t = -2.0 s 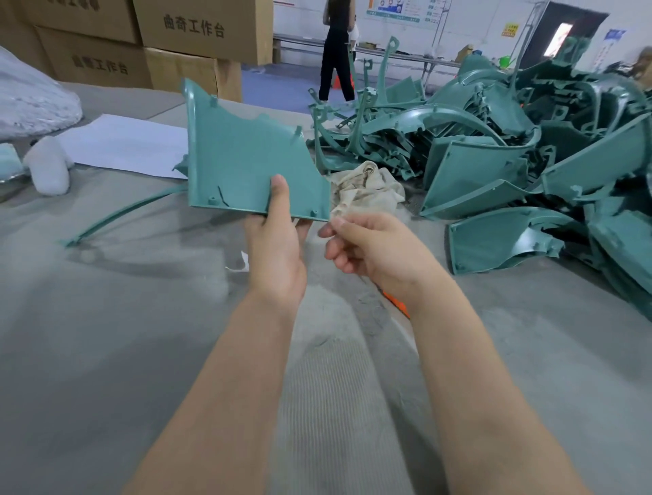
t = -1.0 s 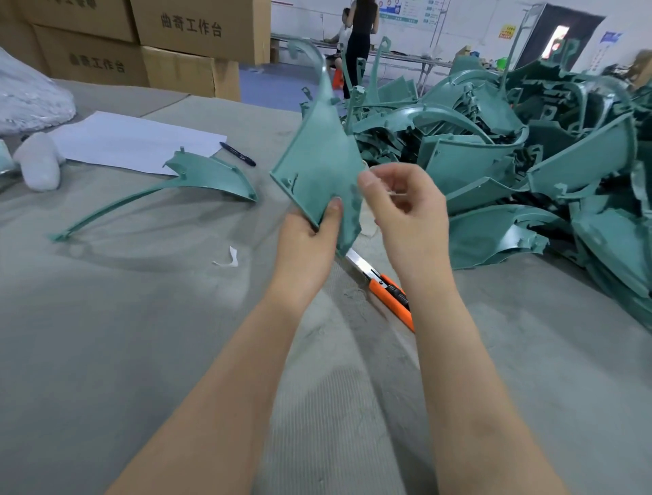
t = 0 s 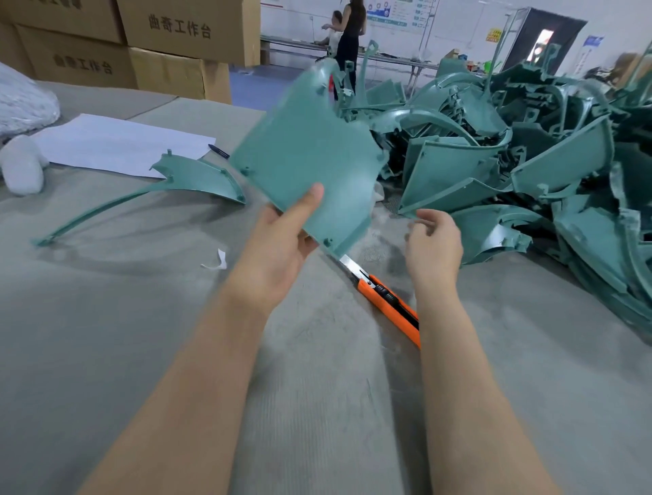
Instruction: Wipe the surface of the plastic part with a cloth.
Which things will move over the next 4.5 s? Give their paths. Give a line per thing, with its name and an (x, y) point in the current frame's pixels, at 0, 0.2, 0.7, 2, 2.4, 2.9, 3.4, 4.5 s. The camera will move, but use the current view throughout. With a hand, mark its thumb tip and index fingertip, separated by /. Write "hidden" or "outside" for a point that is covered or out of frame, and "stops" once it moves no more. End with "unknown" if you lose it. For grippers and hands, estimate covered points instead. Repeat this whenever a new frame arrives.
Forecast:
green plastic panel with long thin arm: (309, 163) (378, 176) (209, 153) (247, 179) (308, 159) (305, 169) (280, 160) (338, 220)
off-white cloth: (379, 192) (364, 192) (337, 193) (296, 177) (374, 144) (374, 174) (315, 148) (393, 199)
left hand: (322, 186)/(323, 164) (364, 209)/(384, 190) (237, 166)/(238, 165) (293, 212)/(296, 196) (329, 186)/(353, 175) (312, 183)/(329, 182) (260, 147)/(318, 142) (322, 197)/(266, 162)
right hand: (421, 228)/(416, 210) (356, 222)/(354, 202) (351, 209)/(370, 190) (317, 147)/(320, 123) (378, 184)/(381, 164) (391, 172)/(409, 139) (313, 168)/(330, 133) (377, 196)/(366, 210)

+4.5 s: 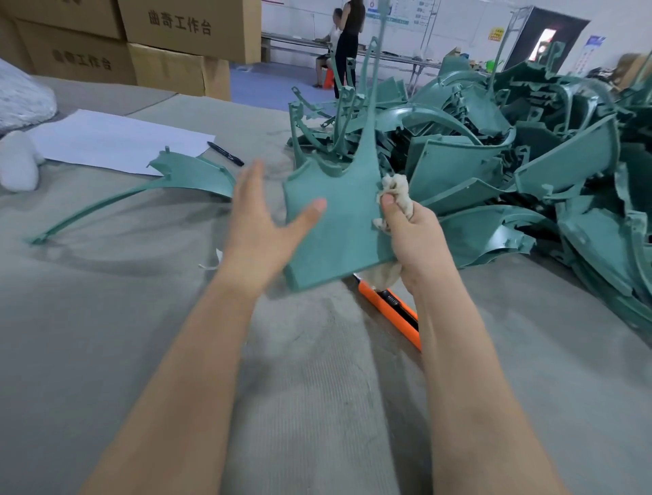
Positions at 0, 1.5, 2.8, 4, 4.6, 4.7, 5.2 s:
green plastic panel with long thin arm: (338, 219) (334, 325) (313, 332) (309, 310) (289, 253) (282, 226) (280, 186)
off-white cloth: (395, 199) (462, 178) (469, 176) (527, 185) (345, 206) (347, 231) (254, 216)
left hand: (323, 196)/(266, 159) (335, 290)/(349, 302) (328, 298)/(334, 309) (318, 272)/(324, 283) (293, 210)/(300, 214) (275, 193)/(286, 198) (211, 148)/(278, 178)
right hand: (379, 195)/(368, 210) (469, 174)/(444, 187) (461, 173)/(451, 167) (542, 183)/(509, 175) (341, 210)/(343, 235) (346, 229)/(355, 251) (240, 235)/(250, 213)

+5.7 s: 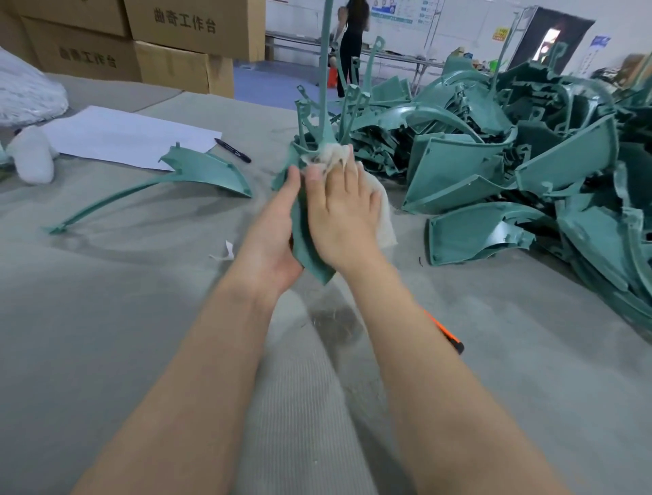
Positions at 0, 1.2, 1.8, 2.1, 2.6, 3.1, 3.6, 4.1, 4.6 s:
green plastic panel with long thin arm: (303, 219) (310, 267) (296, 222) (298, 180) (336, 159) (334, 220) (362, 159) (318, 176) (284, 108)
off-white cloth: (351, 168) (357, 182) (304, 153) (262, 190) (307, 260) (398, 295) (311, 153) (355, 144) (301, 155)
left hand: (294, 167)/(333, 170) (317, 234)/(331, 236) (295, 158)/(345, 167) (236, 142)/(267, 170) (238, 134)/(309, 136) (317, 188)/(347, 186) (281, 138)/(348, 134) (289, 152)/(327, 149) (277, 137)/(314, 141)
right hand: (312, 169)/(332, 157) (372, 169)/(419, 128) (306, 172)/(316, 136) (282, 236)/(263, 200) (322, 180)/(314, 181) (352, 232)/(346, 237) (311, 169)/(334, 133) (348, 164)/(345, 164) (285, 144)/(261, 140)

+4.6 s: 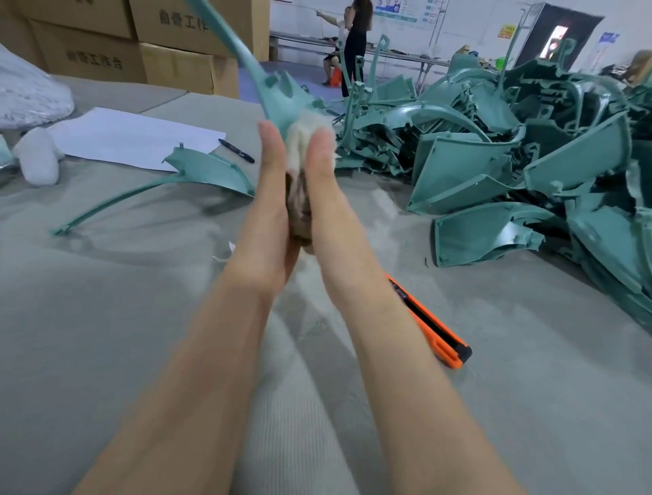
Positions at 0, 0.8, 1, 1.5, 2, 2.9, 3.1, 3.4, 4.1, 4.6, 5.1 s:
green plastic panel with long thin arm: (285, 105) (324, 205) (278, 158) (320, 203) (307, 217) (296, 169) (291, 138) (311, 160) (324, 200) (328, 203) (317, 211)
off-white cloth: (303, 153) (435, 165) (311, 168) (344, 119) (395, 206) (328, 151) (345, 167) (380, 160) (382, 210) (406, 221) (380, 240)
left hand: (279, 135)/(316, 139) (308, 179)/(331, 179) (298, 172)/(329, 163) (309, 165)/(326, 154) (306, 167)/(326, 155) (282, 160)/(308, 154) (262, 144)/(289, 135) (306, 172)/(321, 157) (314, 191)/(320, 181) (311, 196)/(323, 181) (302, 197)/(310, 187)
right hand: (286, 141)/(263, 138) (453, 150)/(411, 184) (319, 201)/(335, 130) (341, 128)/(350, 117) (323, 155)/(342, 127) (333, 172)/(334, 149) (332, 183)/(318, 185) (363, 163)/(352, 168) (386, 180)/(358, 190) (414, 189)/(392, 189) (376, 188)/(368, 205)

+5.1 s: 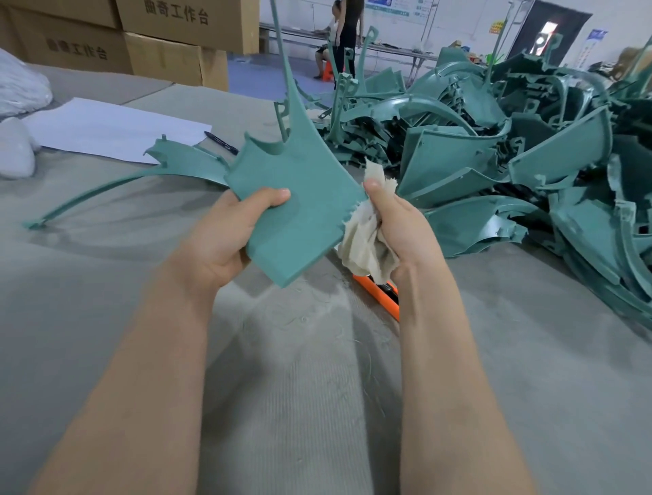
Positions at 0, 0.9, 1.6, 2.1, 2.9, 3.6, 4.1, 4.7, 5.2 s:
green plastic panel with long thin arm: (301, 204) (327, 256) (304, 184) (304, 215) (269, 221) (286, 215) (279, 209) (271, 182) (304, 160)
off-white cloth: (365, 233) (399, 205) (363, 189) (342, 189) (284, 177) (309, 199) (299, 157) (365, 210) (354, 202)
left hand: (285, 190)/(293, 179) (304, 248)/(329, 241) (285, 171)/(311, 168) (301, 158)/(328, 176) (275, 164)/(308, 162) (276, 162)/(311, 162) (282, 157)/(318, 161) (219, 128)/(247, 128) (312, 138)/(326, 149)
right hand: (361, 181)/(352, 197) (400, 162)/(357, 169) (390, 157)/(385, 132) (339, 177)/(341, 168) (289, 180)/(285, 186) (322, 163)/(323, 155) (311, 169)/(312, 180) (376, 186)/(368, 192) (352, 178)/(336, 194)

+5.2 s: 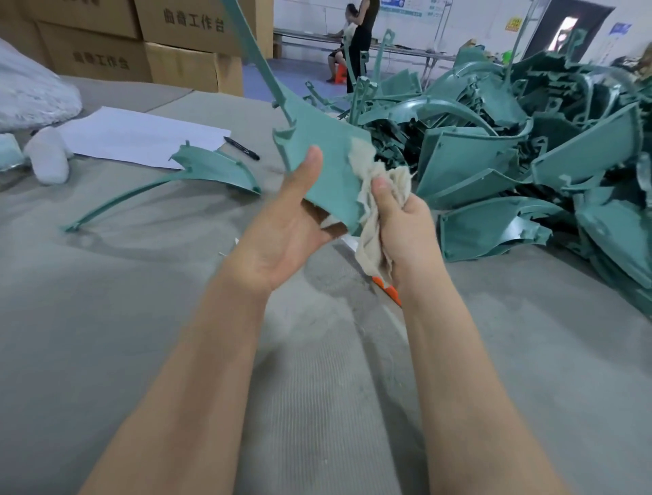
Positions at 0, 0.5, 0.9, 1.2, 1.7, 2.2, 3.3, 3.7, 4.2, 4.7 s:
green plastic panel with long thin arm: (328, 163) (328, 181) (325, 182) (321, 186) (325, 217) (379, 193) (298, 182) (337, 191) (393, 180) (316, 137)
off-white cloth: (375, 204) (432, 209) (385, 209) (396, 209) (405, 213) (418, 241) (326, 252) (394, 212) (391, 198) (388, 182)
left hand: (338, 143)/(348, 152) (309, 174)/(313, 164) (312, 178)/(319, 171) (308, 175)/(312, 167) (322, 199)/(332, 193) (348, 156)/(367, 170) (287, 169)/(299, 169) (325, 182)/(327, 172) (370, 183)/(387, 187) (295, 137)/(302, 129)
right hand: (373, 181)/(356, 196) (463, 175)/(429, 189) (414, 172)/(382, 190) (416, 181)/(394, 181) (400, 184)/(378, 197) (439, 187)/(410, 200) (328, 187)/(310, 198) (411, 171)/(370, 173) unknown

